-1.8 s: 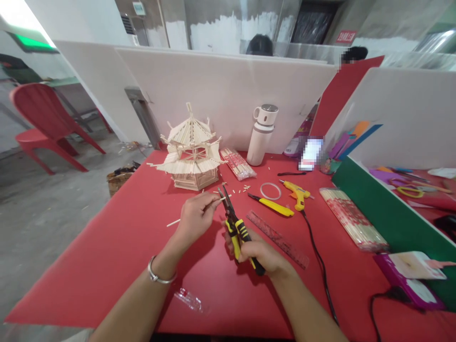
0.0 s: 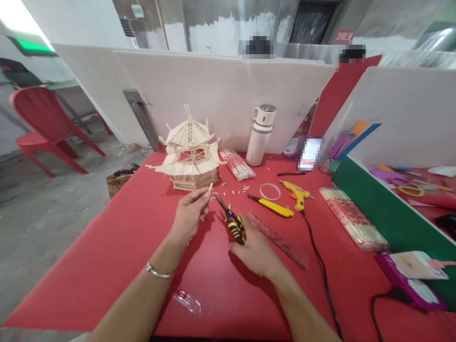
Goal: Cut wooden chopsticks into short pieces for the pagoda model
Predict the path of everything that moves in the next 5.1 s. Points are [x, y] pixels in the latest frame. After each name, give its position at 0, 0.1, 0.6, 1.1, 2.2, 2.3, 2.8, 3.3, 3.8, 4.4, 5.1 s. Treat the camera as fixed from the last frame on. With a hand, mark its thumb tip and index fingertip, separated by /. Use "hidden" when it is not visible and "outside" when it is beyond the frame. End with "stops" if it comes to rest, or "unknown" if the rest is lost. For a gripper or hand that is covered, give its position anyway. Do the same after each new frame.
yellow and black cutting pliers: [234, 225] [228, 229] [230, 242] [226, 255] stops
clear plastic ruler: [280, 241] [280, 241] [280, 241] [263, 227] [231, 238] [231, 238] [229, 238] stops
wooden chopstick: [202, 211] [200, 211] [211, 217] [211, 218] [222, 227] [222, 228] stops
left hand: [213, 194]/[210, 191] [212, 192]/[209, 191] [223, 200]/[220, 201] [223, 200]/[219, 201] [233, 207]/[229, 206] stops
right hand: [232, 245]/[232, 220] [231, 246]/[233, 219] [236, 229]/[240, 224] [263, 230]/[269, 229] [232, 221]/[231, 230] [232, 221]/[231, 230] stops

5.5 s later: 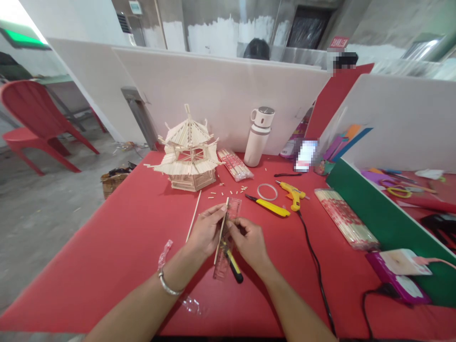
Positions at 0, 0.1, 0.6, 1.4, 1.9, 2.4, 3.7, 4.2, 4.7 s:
yellow and black cutting pliers: [229, 255] [229, 255] [229, 255] [223, 241] [260, 211] hidden [222, 225] stops
clear plastic ruler: [226, 238] [226, 238] [248, 236] [272, 246] stops
wooden chopstick: [221, 231] [221, 231] [217, 229] [210, 212] [200, 202] [201, 203] [192, 213] stops
left hand: [231, 208]/[227, 209] [231, 208]/[227, 209] [229, 206]/[226, 207] [225, 202]/[222, 204] [212, 196]/[210, 197] [212, 196]/[210, 198] [210, 201]/[214, 205] stops
right hand: [229, 223]/[227, 231] [229, 223]/[227, 231] [244, 218]/[238, 215] [222, 268]/[231, 227] [276, 205]/[257, 207] unknown

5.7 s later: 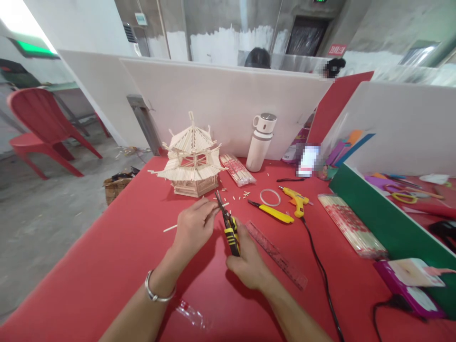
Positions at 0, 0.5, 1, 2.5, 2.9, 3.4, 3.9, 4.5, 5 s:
wooden chopstick: [197, 217] [196, 218] [196, 217] [198, 218] [198, 218] [198, 218] [197, 216] [197, 219] [207, 212]
left hand: [215, 209]/[218, 212] [215, 208]/[213, 219] [215, 209]/[218, 214] [216, 209]/[212, 221] [213, 211]/[210, 222] [215, 210]/[211, 222] [216, 208]/[212, 219] [217, 209]/[211, 220] [217, 206]/[213, 217]
right hand: [232, 259]/[228, 221] [231, 261]/[230, 217] [231, 259]/[229, 219] [231, 259]/[231, 216] [232, 260]/[231, 216] [232, 259]/[228, 220] [233, 267]/[224, 239] [243, 268]/[228, 250] [257, 262]/[223, 238]

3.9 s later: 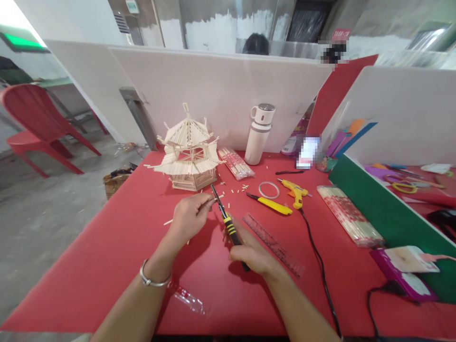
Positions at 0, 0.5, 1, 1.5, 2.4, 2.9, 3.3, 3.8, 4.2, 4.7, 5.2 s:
yellow and black cutting pliers: [229, 225] [229, 225] [230, 221] [228, 224] [244, 212] [233, 222] [236, 216] [215, 238] [214, 250] stops
wooden chopstick: [194, 209] [194, 212] [203, 204] [205, 216] [189, 211] [189, 212] [190, 210] [196, 199] [185, 207] [184, 214] [190, 209]
left hand: [212, 201]/[210, 212] [214, 201]/[208, 213] [214, 199]/[210, 210] [222, 204]/[220, 197] [209, 193]/[214, 197] [211, 196]/[212, 198] [208, 194]/[210, 192] [204, 191]/[205, 190] [200, 200]/[198, 206] [197, 217]/[200, 216] [203, 206]/[203, 209]
right hand: [231, 257]/[221, 230] [240, 258]/[226, 241] [253, 252]/[220, 230] [252, 252]/[216, 237] [258, 241]/[237, 222] [233, 254]/[223, 215] [232, 237]/[240, 207] [215, 258]/[224, 225] [207, 262]/[221, 241] [232, 223]/[227, 216] [232, 204]/[233, 207]

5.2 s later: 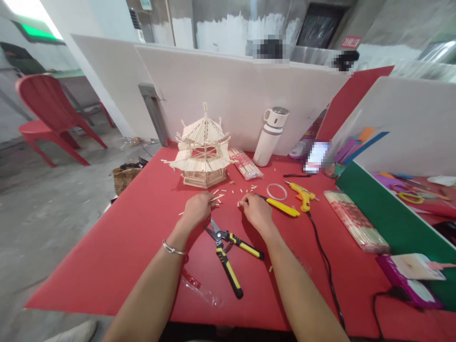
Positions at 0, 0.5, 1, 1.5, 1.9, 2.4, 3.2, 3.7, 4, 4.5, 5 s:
short cut chopstick pieces: [239, 204] [221, 200] stops
left hand: [213, 202]/[213, 206] [214, 202]/[215, 202] [212, 202]/[215, 203] [215, 202]/[217, 201] [215, 202]/[217, 201] [214, 202]/[216, 202] [215, 201]/[217, 201] [216, 201]/[218, 201] [216, 200]/[218, 200] [217, 200]/[219, 200] [207, 197]/[208, 198]
right hand: [241, 202]/[242, 205] [223, 202]/[221, 201] [220, 203]/[217, 201] [236, 198]/[232, 193] [237, 204]/[240, 204] [227, 200]/[226, 201] [233, 218]/[229, 218] [226, 221]/[222, 213] [223, 217]/[220, 208] [229, 213]/[221, 210] [235, 205]/[231, 204]

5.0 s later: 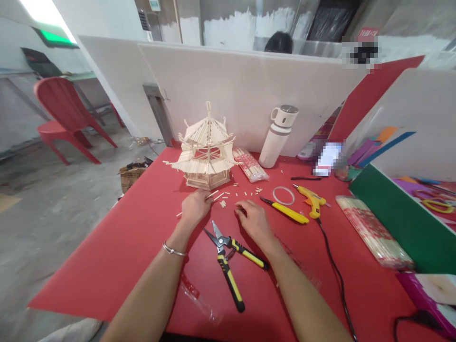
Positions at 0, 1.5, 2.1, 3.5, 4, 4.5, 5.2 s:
wooden chopstick: [198, 203] [185, 211] stops
left hand: [210, 199]/[211, 200] [204, 202]/[204, 205] [207, 200]/[205, 202] [207, 200]/[206, 202] [208, 200]/[206, 202] [220, 206]/[220, 206] [211, 194]/[211, 197]
right hand: [239, 209]/[235, 208] [238, 214]/[236, 214] [226, 198]/[224, 196] [232, 197]/[230, 196] [225, 207]/[224, 205] [228, 206]/[225, 206] [228, 192]/[228, 193]

